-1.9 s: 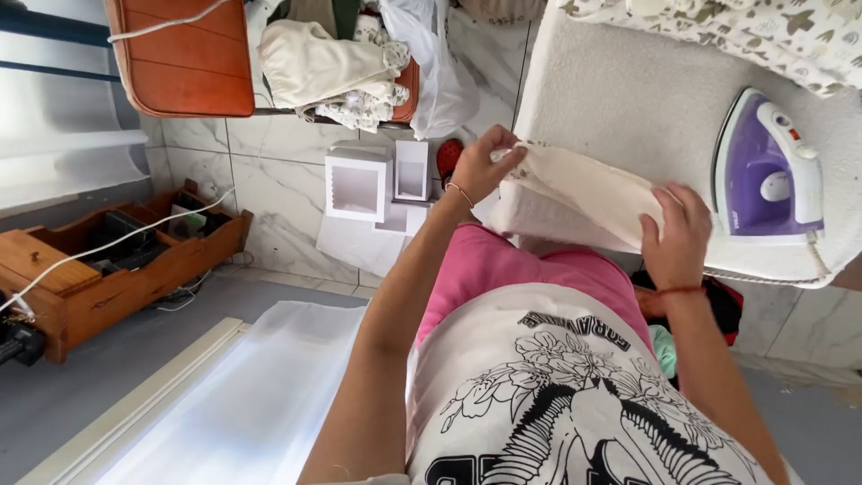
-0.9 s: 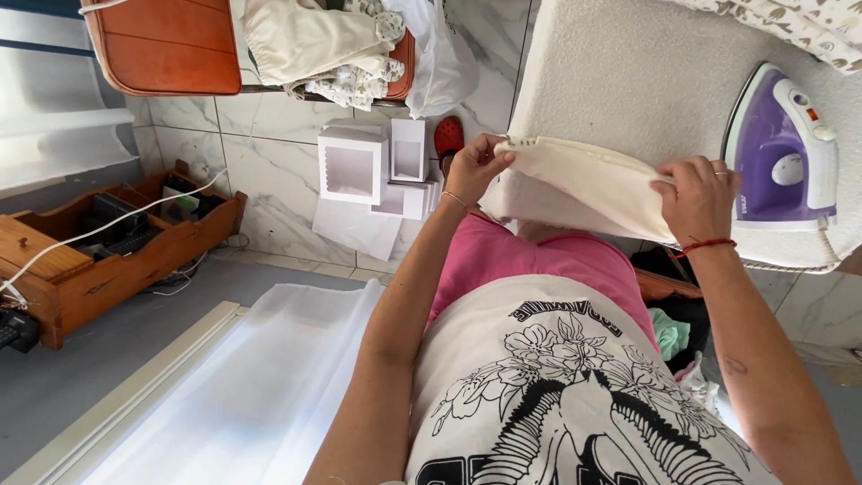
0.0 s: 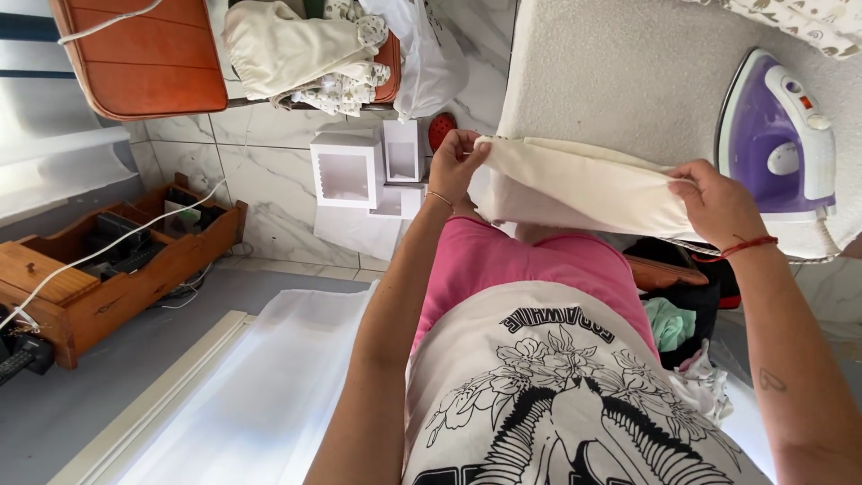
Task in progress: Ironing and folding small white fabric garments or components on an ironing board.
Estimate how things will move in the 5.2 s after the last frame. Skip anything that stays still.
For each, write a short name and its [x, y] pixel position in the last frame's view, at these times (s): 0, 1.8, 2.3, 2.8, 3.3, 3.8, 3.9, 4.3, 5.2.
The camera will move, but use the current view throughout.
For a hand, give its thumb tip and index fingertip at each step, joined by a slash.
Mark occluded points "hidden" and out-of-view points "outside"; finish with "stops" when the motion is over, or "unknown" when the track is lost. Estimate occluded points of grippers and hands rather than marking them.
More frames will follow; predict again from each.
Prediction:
cream baby pants: [593, 185] hidden hidden hidden hidden hidden hidden hidden outside
cream baby pants: [294, 48] [294, 48] [294, 48] [294, 48] [289, 41] outside outside [448, 32] [661, 160]
left hand: [487, 144]/[480, 143] outside outside outside [231, 46]/[233, 63] outside outside [402, 45]/outside unknown

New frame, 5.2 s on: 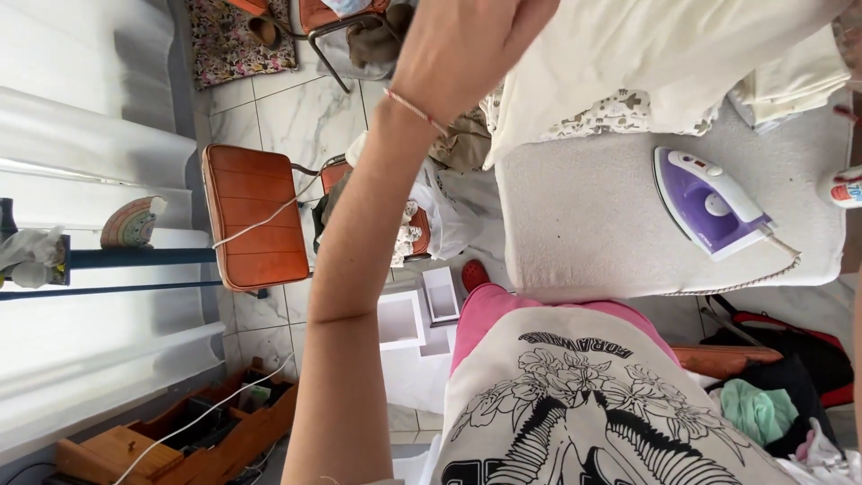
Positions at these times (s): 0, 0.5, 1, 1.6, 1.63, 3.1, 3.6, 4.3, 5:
purple and white steam iron: [710, 202] [710, 202] [710, 202] [710, 202] [710, 202] [710, 202] [710, 202] [701, 218] [610, 225]
cream baby pants: [541, 166] [685, 165] [755, 94] [632, 214] [619, 224] [582, 242] [579, 241] [597, 247] [567, 240]

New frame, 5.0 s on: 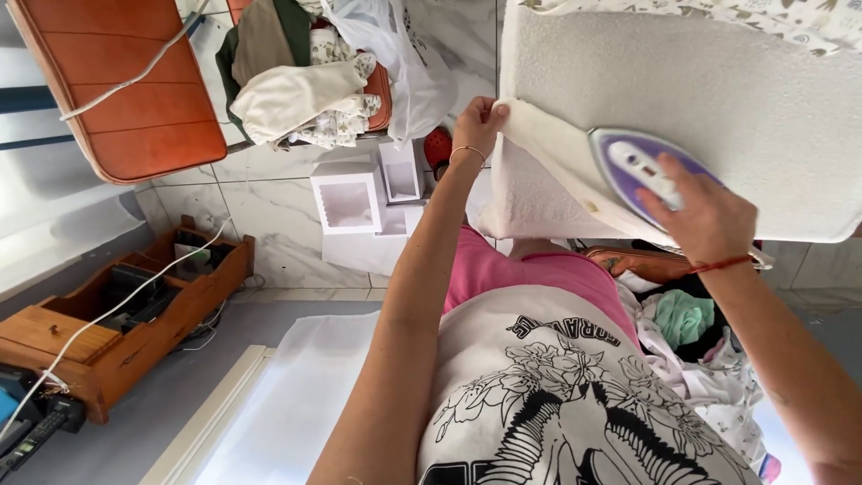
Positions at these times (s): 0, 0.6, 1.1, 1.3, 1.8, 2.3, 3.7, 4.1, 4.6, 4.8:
purple and white steam iron: [649, 178] [792, 121] stops
cream baby pants: [572, 159] [585, 162] [568, 153] [569, 156] [596, 165] [638, 176] hidden hidden hidden hidden
cream baby pants: [294, 98] [294, 98] [294, 98] [294, 98] [294, 98] [294, 98] [294, 98] [289, 90] [375, 140] [532, 240]
left hand: [503, 106]/[501, 113] [482, 93]/[477, 95] [482, 94]/[478, 99] [480, 95]/[476, 100] [508, 102]/[497, 102] [601, 178]/[607, 173] [305, 97]/[280, 111] [261, 118]/[262, 131] [331, 259]/[351, 249] [395, 271]/[422, 267]
right hand: [641, 186]/[661, 156] [793, 107]/outside [605, 144]/[606, 155] [615, 142]/[616, 149] [694, 122]/[723, 118] [654, 187]/[681, 168] [622, 134]/[614, 126] [448, 137]/[447, 126] [415, 243]/[402, 198] [576, 264]/[583, 233]

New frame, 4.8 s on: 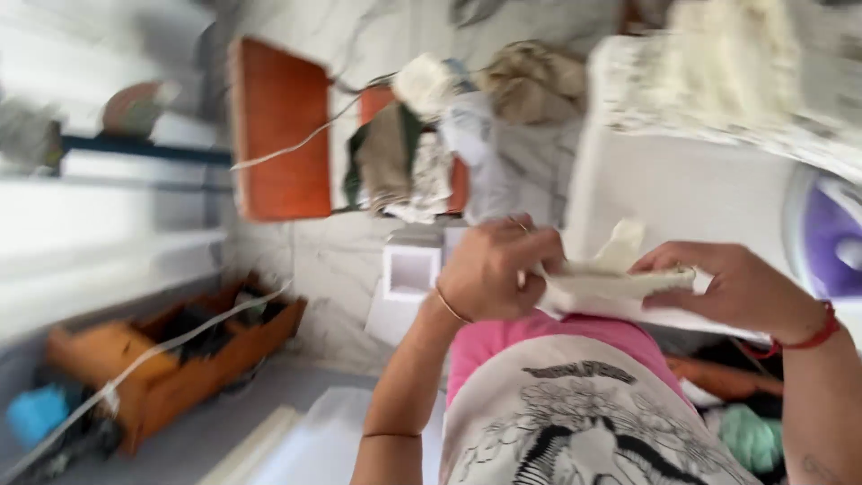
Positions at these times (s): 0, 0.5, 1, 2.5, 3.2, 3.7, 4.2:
purple and white steam iron: [828, 236] [828, 236] [828, 236] [733, 290] outside outside [730, 255]
cream baby pants: [613, 276] [835, 277] [663, 217] [656, 207] [670, 309] [640, 211] [622, 208]
left hand: [524, 269]/[550, 263] [758, 198]/[764, 211] [596, 217]/[583, 209] [634, 155]/[611, 161] [690, 320]/[682, 302] [624, 174]/[642, 148] [606, 171]/[625, 144]
right hand: [648, 301]/[652, 278] [746, 356]/[777, 346] outside [743, 289]/[750, 256] [711, 306]/[718, 296] [859, 264]/outside [721, 272]/[730, 243]

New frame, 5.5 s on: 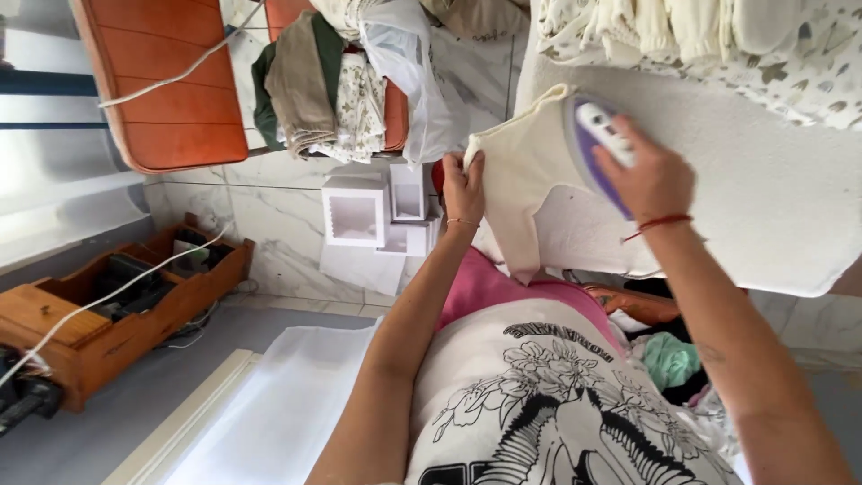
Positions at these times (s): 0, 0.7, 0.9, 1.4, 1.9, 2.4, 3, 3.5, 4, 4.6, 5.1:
purple and white steam iron: [603, 148] [779, 220] [779, 220] [779, 220] [779, 220] [779, 220] [779, 220] [779, 220] [779, 220] [779, 220] hidden
cream baby pants: [525, 168] [670, 206] [726, 238] [754, 214] [578, 197] [569, 204] [569, 199] [641, 211] [619, 202] hidden hidden
left hand: [479, 152]/[470, 165] [642, 239]/[649, 213] [702, 269]/[716, 234] [583, 243]/[569, 216] [485, 183]/[477, 184] [474, 188]/[464, 191] [462, 182]/[448, 178] [587, 233]/[577, 197] [581, 217]/[587, 186] [506, 163]/[496, 152] [375, 122]/[372, 118]
right hand: [599, 151]/[613, 122] [686, 259]/[729, 172] [682, 293]/[737, 218] outside [577, 229]/[587, 219] [606, 225]/[617, 218] [638, 183]/[650, 177] [635, 209]/[616, 181] [644, 204]/[682, 193] unknown

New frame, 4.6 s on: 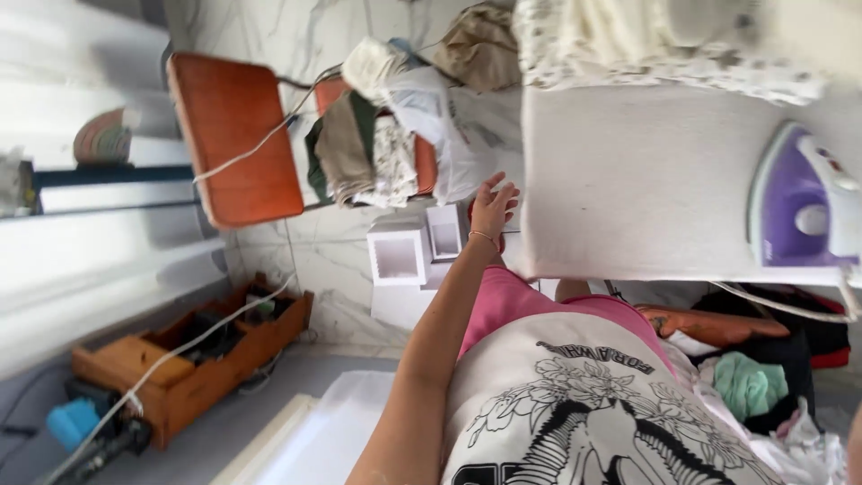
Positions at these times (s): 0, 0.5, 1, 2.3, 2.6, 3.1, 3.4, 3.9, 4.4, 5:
stack of cream baby pants: [372, 67] [372, 67] [378, 63] [394, 151] [426, 143] [426, 85] [394, 138] [375, 168] [357, 153] [357, 153]
cream baby pants: hidden hidden hidden hidden hidden hidden hidden hidden [244, 79] [568, 79]
left hand: [510, 183]/[502, 176] [399, 167]/[397, 164] [383, 92]/[381, 74] [330, 171]/[285, 109] [301, 150]/[292, 126] [252, 112]/[258, 86] [214, 140]/[193, 98] [279, 130]/[277, 126] [238, 110]/[255, 105] [490, 169]/[479, 102]

